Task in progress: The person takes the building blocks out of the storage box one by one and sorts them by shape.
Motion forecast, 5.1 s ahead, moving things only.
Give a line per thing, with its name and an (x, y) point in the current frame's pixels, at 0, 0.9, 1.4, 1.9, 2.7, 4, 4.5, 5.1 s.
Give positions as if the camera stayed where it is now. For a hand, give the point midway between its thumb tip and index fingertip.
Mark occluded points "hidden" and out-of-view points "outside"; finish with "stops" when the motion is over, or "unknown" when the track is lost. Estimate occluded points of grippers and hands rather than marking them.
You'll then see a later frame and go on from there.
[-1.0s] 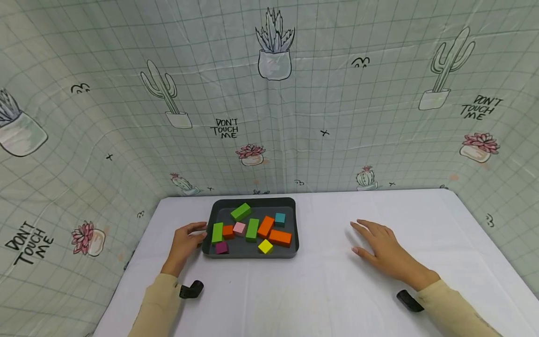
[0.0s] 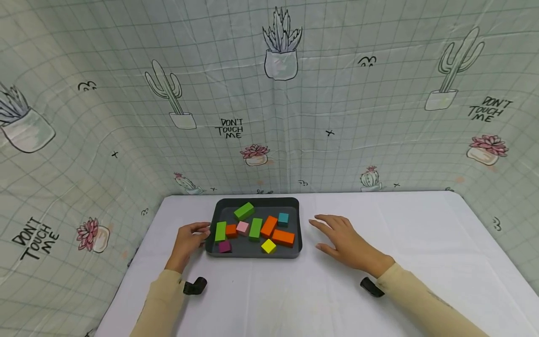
orange rectangular block: (284, 238) (284, 238) (284, 237) (284, 239) (284, 238) (333, 228) (348, 225) (341, 222)
right hand: (314, 233) (289, 232) (286, 234) (283, 238) (284, 238) (334, 227) (347, 224) (341, 220)

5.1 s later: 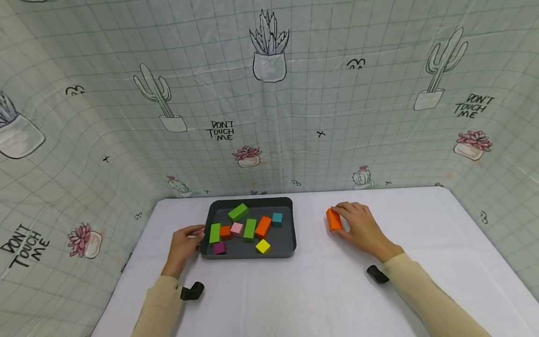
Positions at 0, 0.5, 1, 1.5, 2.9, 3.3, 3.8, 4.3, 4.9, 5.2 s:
orange rectangular block: (334, 220) (328, 216) (318, 214) (309, 211) hidden (308, 211) stops
right hand: (334, 219) (327, 215) (317, 212) (308, 209) (296, 210) (282, 222) (273, 238) (268, 247) (270, 246) (273, 242)

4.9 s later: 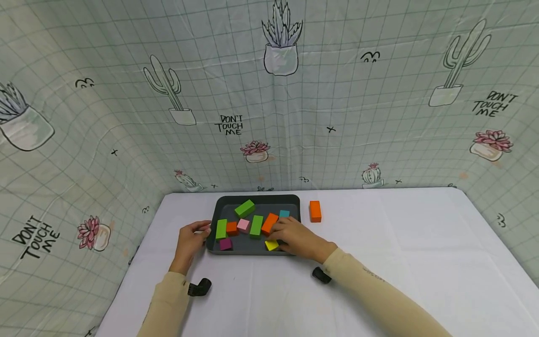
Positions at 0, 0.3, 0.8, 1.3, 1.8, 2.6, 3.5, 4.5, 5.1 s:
yellow cube: (272, 244) (275, 240) (301, 226) (323, 231) (321, 237) stops
right hand: (275, 244) (277, 240) (305, 225) (325, 232) (324, 235) (320, 234) (321, 235) (315, 229) (291, 218)

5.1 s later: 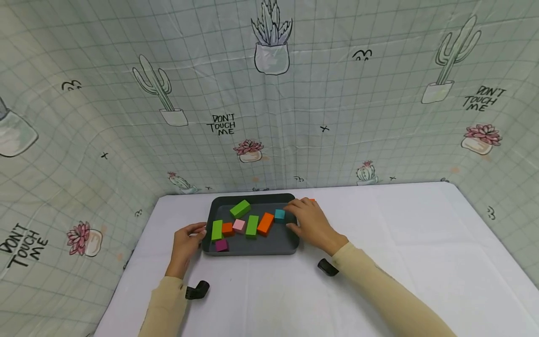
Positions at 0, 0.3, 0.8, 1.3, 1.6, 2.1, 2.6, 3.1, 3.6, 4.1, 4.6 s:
teal cube: (280, 215) (280, 215) (281, 218) (282, 221) (288, 219) (318, 219) (334, 229) (331, 235) stops
right hand: (287, 217) (281, 217) (279, 218) (282, 220) (286, 218) (319, 219) (335, 229) (331, 232) (329, 233) (328, 232) (320, 233)

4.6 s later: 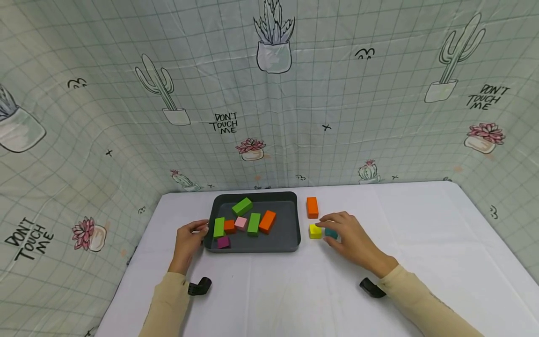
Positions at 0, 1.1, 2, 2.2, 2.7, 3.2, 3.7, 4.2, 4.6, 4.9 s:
orange rectangular block: (267, 221) (267, 221) (267, 221) (267, 221) (266, 223) (276, 222) (296, 217) (317, 215) (334, 212) (337, 211)
right hand: (321, 231) (287, 226) (271, 223) (270, 223) (268, 222) (278, 220) (297, 217) (318, 214) (334, 212) (338, 210)

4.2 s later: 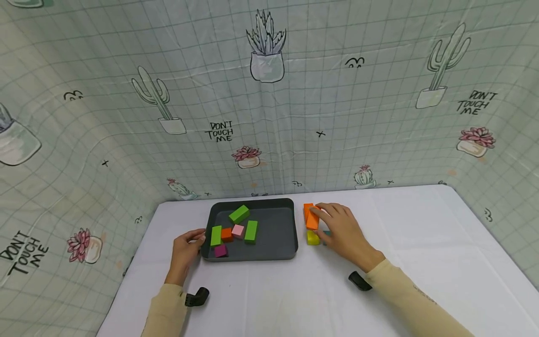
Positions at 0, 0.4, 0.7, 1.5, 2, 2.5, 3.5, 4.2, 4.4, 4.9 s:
orange rectangular block: (312, 220) (330, 217) (333, 216) (330, 215) (327, 216) stops
right hand: (314, 219) (331, 217) (334, 215) (331, 214) (328, 215) (325, 213) (287, 223) (266, 228) (262, 230) (255, 232)

